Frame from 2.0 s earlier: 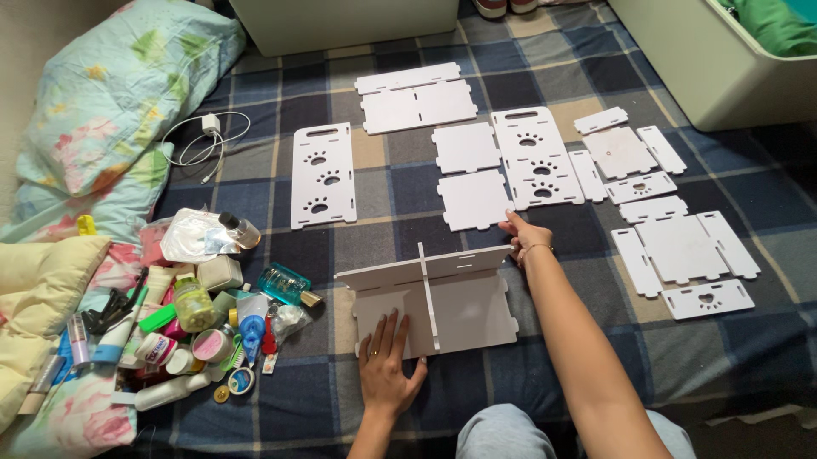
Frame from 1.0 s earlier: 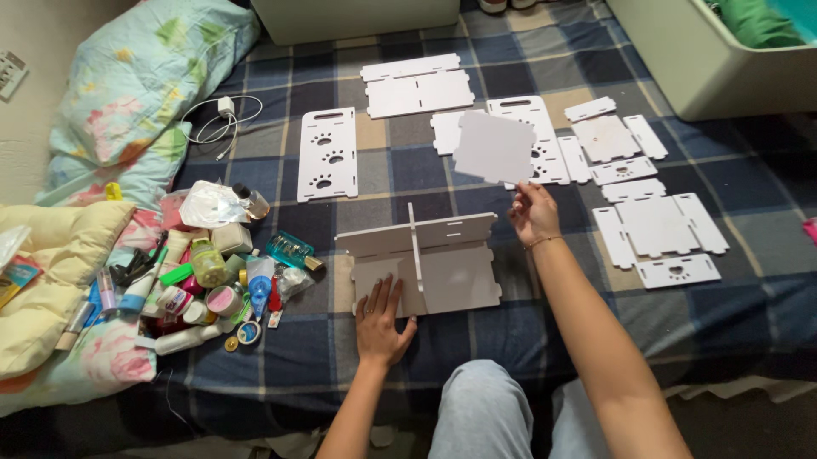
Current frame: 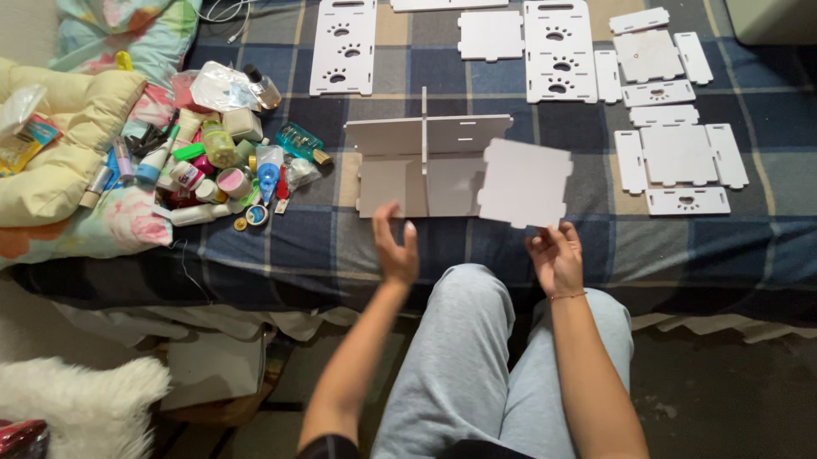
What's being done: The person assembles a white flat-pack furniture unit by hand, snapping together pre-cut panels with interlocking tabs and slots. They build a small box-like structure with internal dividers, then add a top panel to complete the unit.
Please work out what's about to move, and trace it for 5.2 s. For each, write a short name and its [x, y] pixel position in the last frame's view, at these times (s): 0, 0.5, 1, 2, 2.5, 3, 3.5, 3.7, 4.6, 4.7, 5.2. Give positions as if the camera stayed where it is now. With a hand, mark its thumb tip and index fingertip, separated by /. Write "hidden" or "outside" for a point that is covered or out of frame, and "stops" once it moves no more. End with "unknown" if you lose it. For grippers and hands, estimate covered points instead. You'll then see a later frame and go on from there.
white partly assembled organizer frame with divider: [425, 162] [425, 162] [425, 162] [425, 162] [425, 162] [425, 162] [407, 156] [399, 154] stops
white square tabbed panel: [525, 185] [505, 194] [496, 194] [506, 214] [513, 227] [518, 213] [482, 186] [477, 184] [480, 177] stops
left hand: [410, 224]/[395, 205] [487, 216]/[486, 213] [478, 217]/[477, 212] [494, 218]/[464, 201] [472, 205]/[476, 200] [502, 183]/[493, 162] [514, 137]/[478, 113] [495, 135]/[460, 124] [495, 135]/[462, 133] stops
right hand: [553, 227]/[560, 225] [538, 232]/[541, 233] [537, 231]/[532, 229] [536, 247]/[537, 239] [541, 237]/[536, 237] [536, 231]/[532, 231] [500, 201]/[495, 205] [496, 197]/[491, 203] [495, 189]/[489, 193] stops

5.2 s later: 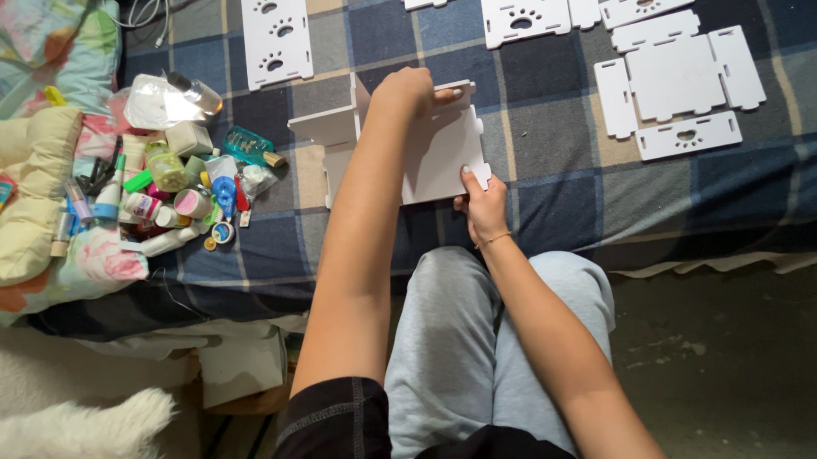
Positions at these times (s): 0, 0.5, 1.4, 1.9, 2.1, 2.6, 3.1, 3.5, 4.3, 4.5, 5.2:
white partly assembled organizer frame with divider: [357, 140] [356, 148] [381, 145] [377, 152] [382, 147] [381, 149] [382, 146] [377, 150] [376, 150] [378, 151] [394, 142]
left hand: [458, 101]/[418, 102] [464, 102]/[421, 104] [317, 209]/[324, 210] [380, 205]/[385, 178] [393, 196]/[392, 170] [357, 167]/[384, 140] [381, 159]/[404, 154] [407, 217]/[389, 172] [434, 195]/[390, 156] [435, 193]/[399, 163] [350, 213]/[308, 125]
right hand: [465, 168]/[461, 174] [463, 170]/[460, 176] [462, 163]/[462, 165] [459, 176]/[475, 145] [460, 175]/[478, 144] [465, 173]/[478, 142] [464, 177]/[477, 144] [476, 203]/[501, 100] [483, 201]/[478, 97] [481, 197]/[477, 97] [489, 187]/[481, 86]

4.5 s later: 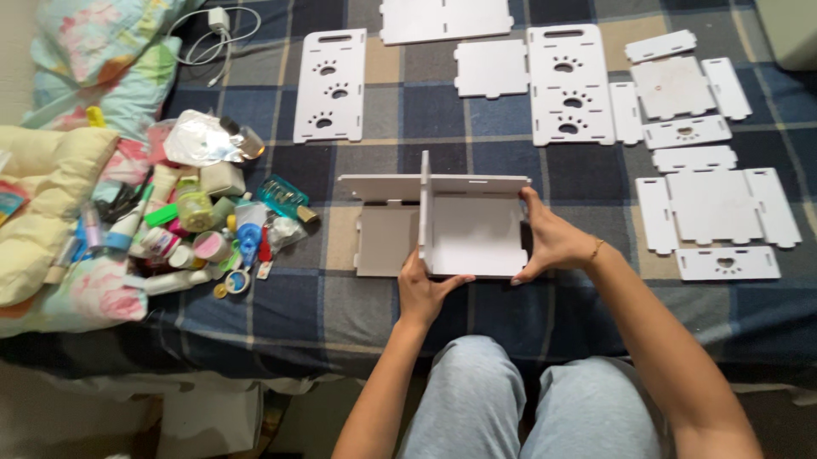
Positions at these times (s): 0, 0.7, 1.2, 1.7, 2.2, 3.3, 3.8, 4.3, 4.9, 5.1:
white partly assembled organizer frame with divider: [426, 224] [444, 217] [450, 216] [450, 215] [459, 225] [454, 228] [407, 245] [401, 260] [466, 317] [489, 324]
white square tabbed panel: [476, 236] [488, 229] [494, 228] [500, 222] [509, 233] [511, 219] [466, 219] [480, 246] [518, 319] [540, 338]
left hand: [475, 274]/[441, 238] [375, 275]/[350, 183] [374, 272]/[354, 188] [379, 281]/[351, 191] [393, 223]/[397, 205] [386, 238]/[393, 231] [356, 165]/[406, 154] [428, 190]/[456, 179] [469, 356]/[531, 240] [473, 389]/[534, 267]
right hand: [516, 283]/[522, 186] [523, 274]/[526, 177] [525, 274]/[525, 176] [537, 270]/[571, 180] [452, 296]/[443, 293] [436, 283]/[432, 277] [420, 292]/[416, 294] [487, 282]/[514, 245] [508, 375]/[584, 345] [499, 361]/[589, 363]

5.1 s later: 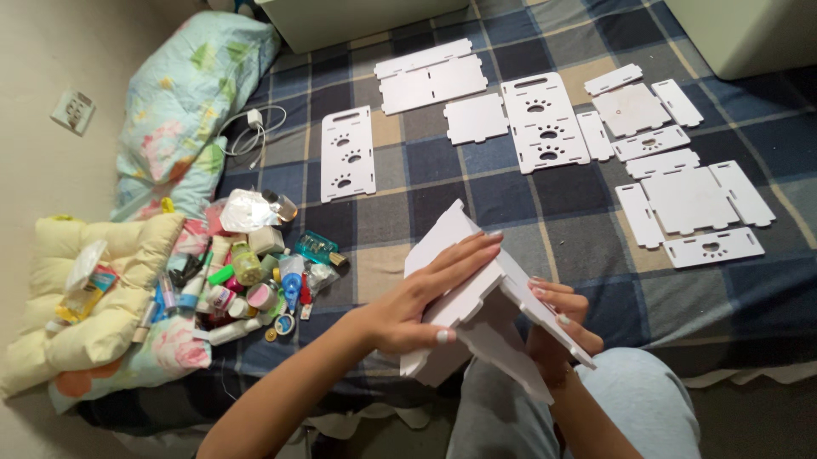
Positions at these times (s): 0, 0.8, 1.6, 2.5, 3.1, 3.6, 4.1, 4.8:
white partly assembled organizer frame with divider: [467, 300] [454, 296] [480, 287] [468, 251] stops
white square tabbed panel: [508, 303] hidden hidden [537, 236] [508, 246] [504, 256] [496, 245] [496, 245]
left hand: [453, 337]/[492, 249] [408, 332]/[428, 254] [417, 338]/[438, 266] [320, 229]/[376, 197] [426, 318]/[382, 247] [425, 313]/[389, 250] [436, 307]/[389, 255] [438, 305]/[395, 260]
right hand: [487, 337]/[555, 321] [493, 361]/[499, 341] [493, 364]/[484, 346] [564, 257]/[550, 245] [506, 284]/[496, 279] [559, 266]/[564, 257] [544, 139]/[545, 135] [481, 122]/[477, 119]

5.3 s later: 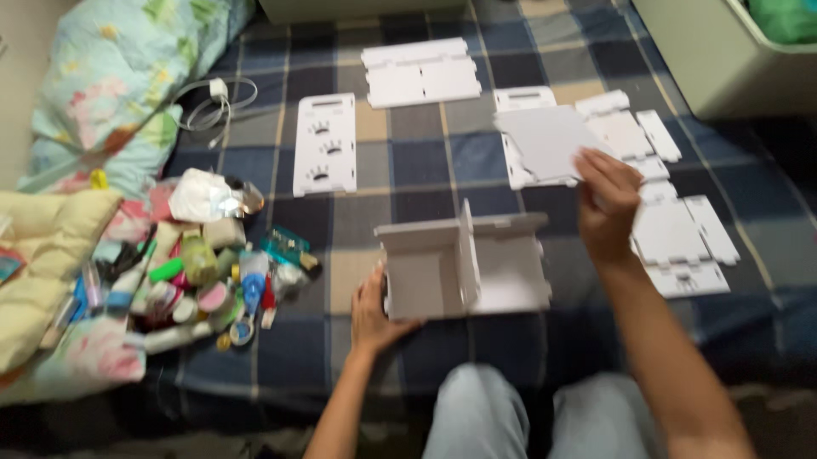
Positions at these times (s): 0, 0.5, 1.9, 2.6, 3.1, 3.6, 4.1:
white partly assembled organizer frame with divider: [465, 264] [465, 264] [465, 264] [438, 272] [435, 262] stops
white square tabbed panel: [549, 142] [542, 301] [542, 296] [497, 278] [489, 272] stops
left hand: [420, 317]/[377, 262] [517, 350]/[516, 325] [532, 347]/[521, 333] [459, 313]/[445, 289] [460, 309]/[454, 293] [456, 312]/[450, 298] [457, 316]/[446, 294]
right hand: [590, 180]/[578, 163] [592, 356]/[581, 347] [574, 334]/[569, 331] [527, 304]/[526, 305] [524, 294]/[522, 294] [521, 296]/[519, 299] [522, 295]/[543, 269]

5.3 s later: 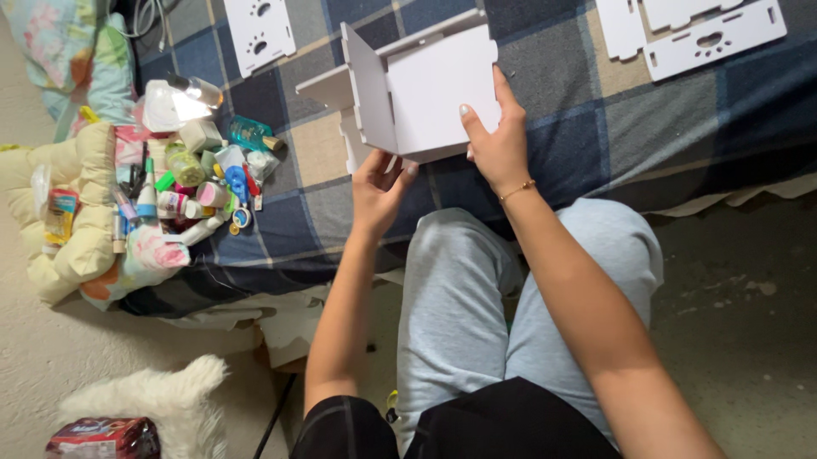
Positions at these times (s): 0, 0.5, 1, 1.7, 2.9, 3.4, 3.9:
white partly assembled organizer frame with divider: [370, 99] [372, 99] [373, 101] [384, 113] [384, 111] [389, 111] [390, 115]
white square tabbed panel: [442, 92] [444, 92] [441, 99] [439, 100] [442, 104] [447, 103] [447, 109]
left hand: [409, 169]/[399, 142] [362, 119]/[373, 98] [355, 109]/[376, 100] [423, 45]/[444, 35] [420, 59]/[435, 40] [415, 63]/[433, 45] [419, 70]/[433, 57]
right hand: [465, 108]/[484, 63] [464, 109]/[498, 51] [464, 113]/[497, 52] [460, 115]/[495, 64] [463, 113]/[475, 96] [454, 121]/[464, 118] [450, 126]/[453, 127]

